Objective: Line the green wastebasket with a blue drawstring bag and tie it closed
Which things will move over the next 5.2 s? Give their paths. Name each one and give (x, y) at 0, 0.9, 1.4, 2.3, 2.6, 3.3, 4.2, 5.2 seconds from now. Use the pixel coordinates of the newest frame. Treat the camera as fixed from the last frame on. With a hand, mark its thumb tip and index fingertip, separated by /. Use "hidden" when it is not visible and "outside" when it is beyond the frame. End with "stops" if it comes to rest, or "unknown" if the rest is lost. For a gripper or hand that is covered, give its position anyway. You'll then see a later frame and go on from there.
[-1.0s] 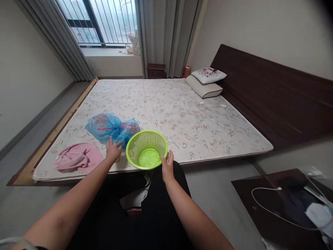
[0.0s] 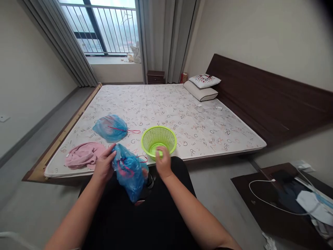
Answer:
blue drawstring bag: (130, 172) (133, 183) (135, 179) (132, 184) (137, 187) (135, 187) (128, 183) (129, 193)
left hand: (119, 152)/(116, 144) (115, 184)/(119, 166) (98, 183)/(104, 175) (94, 178)/(96, 182) (87, 176)/(90, 177) (91, 181)/(102, 189) (102, 180)/(110, 185) (101, 188)/(113, 189)
right hand: (157, 152)/(157, 148) (126, 174)/(120, 174) (145, 157)/(142, 155) (130, 183)/(122, 180) (131, 193)/(132, 193) (130, 179)/(130, 179) (123, 204)/(111, 189) unknown

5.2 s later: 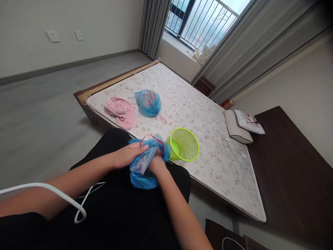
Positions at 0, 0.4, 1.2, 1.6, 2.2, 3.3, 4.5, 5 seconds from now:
blue drawstring bag: (147, 162) (144, 155) (149, 146) (157, 153) (147, 140) (144, 153) (154, 126) (154, 126)
blue drawstring bag: (148, 103) (148, 103) (148, 103) (148, 103) (148, 103) (148, 103) (151, 99) (150, 96)
white and orange plastic bag with black contents: hidden hidden (158, 139) (165, 139) (190, 125) (164, 119) stops
left hand: (151, 148)/(153, 154) (142, 137)/(143, 139) (150, 151)/(152, 145) (153, 156)/(150, 152) (139, 142)/(140, 135) unknown

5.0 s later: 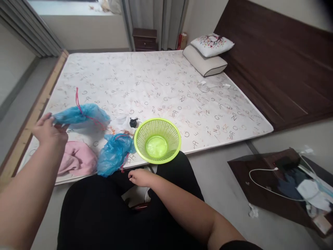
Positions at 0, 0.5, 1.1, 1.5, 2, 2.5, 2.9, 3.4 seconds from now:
blue drawstring bag: (82, 117) (81, 202) outside outside outside outside outside outside
left hand: (62, 120)/(51, 114) (28, 200)/(34, 174) outside outside outside outside outside outside
right hand: (130, 180)/(129, 179) (79, 196)/(82, 173) outside outside outside outside (102, 240)/(104, 237) (114, 234)/(97, 222)

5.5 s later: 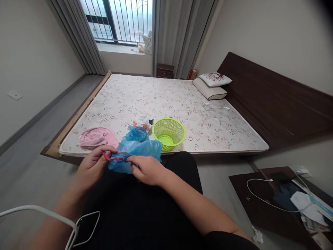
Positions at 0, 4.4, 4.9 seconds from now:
blue drawstring bag: (135, 154) (124, 140) (124, 140)
right hand: (131, 168)/(123, 163) (145, 153)/(145, 154) (151, 153)/(151, 154)

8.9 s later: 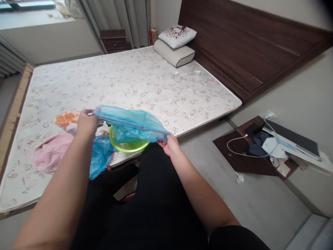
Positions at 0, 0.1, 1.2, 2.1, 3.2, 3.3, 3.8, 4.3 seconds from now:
green plastic wastebasket: (129, 141) (129, 141) (129, 141) (126, 152) (129, 144) (130, 145) (120, 147) (124, 154)
blue drawstring bag: (131, 124) (127, 125) (127, 136) (129, 151) (132, 143) (132, 144) (124, 145) (132, 150)
left hand: (101, 115)/(98, 110) (98, 120)/(102, 117) (100, 141)/(95, 137) (112, 139)/(113, 140) unknown
right hand: (163, 135)/(164, 132) (160, 133)/(163, 130) (157, 124)/(157, 118) (142, 126)/(145, 132) (151, 141)/(150, 136) (151, 142)/(150, 136) (126, 155)/(124, 147) unknown

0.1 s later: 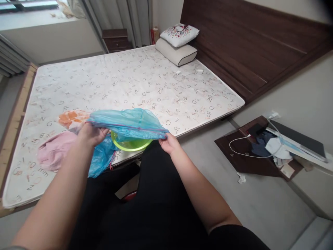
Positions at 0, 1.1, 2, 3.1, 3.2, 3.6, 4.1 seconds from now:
green plastic wastebasket: (131, 141) (131, 141) (128, 151) (131, 144) (131, 144) (122, 146) (126, 153)
blue drawstring bag: (129, 124) (129, 136) (130, 150) (134, 143) (134, 144) (126, 144) (134, 149)
left hand: (100, 119)/(104, 116) (102, 140)/(97, 136) (114, 138)/(115, 139) unknown
right hand: (162, 133)/(164, 130) (158, 123)/(158, 117) (144, 126)/(147, 131) (152, 141)/(152, 135) (153, 141)/(152, 136) (128, 154)/(125, 146) unknown

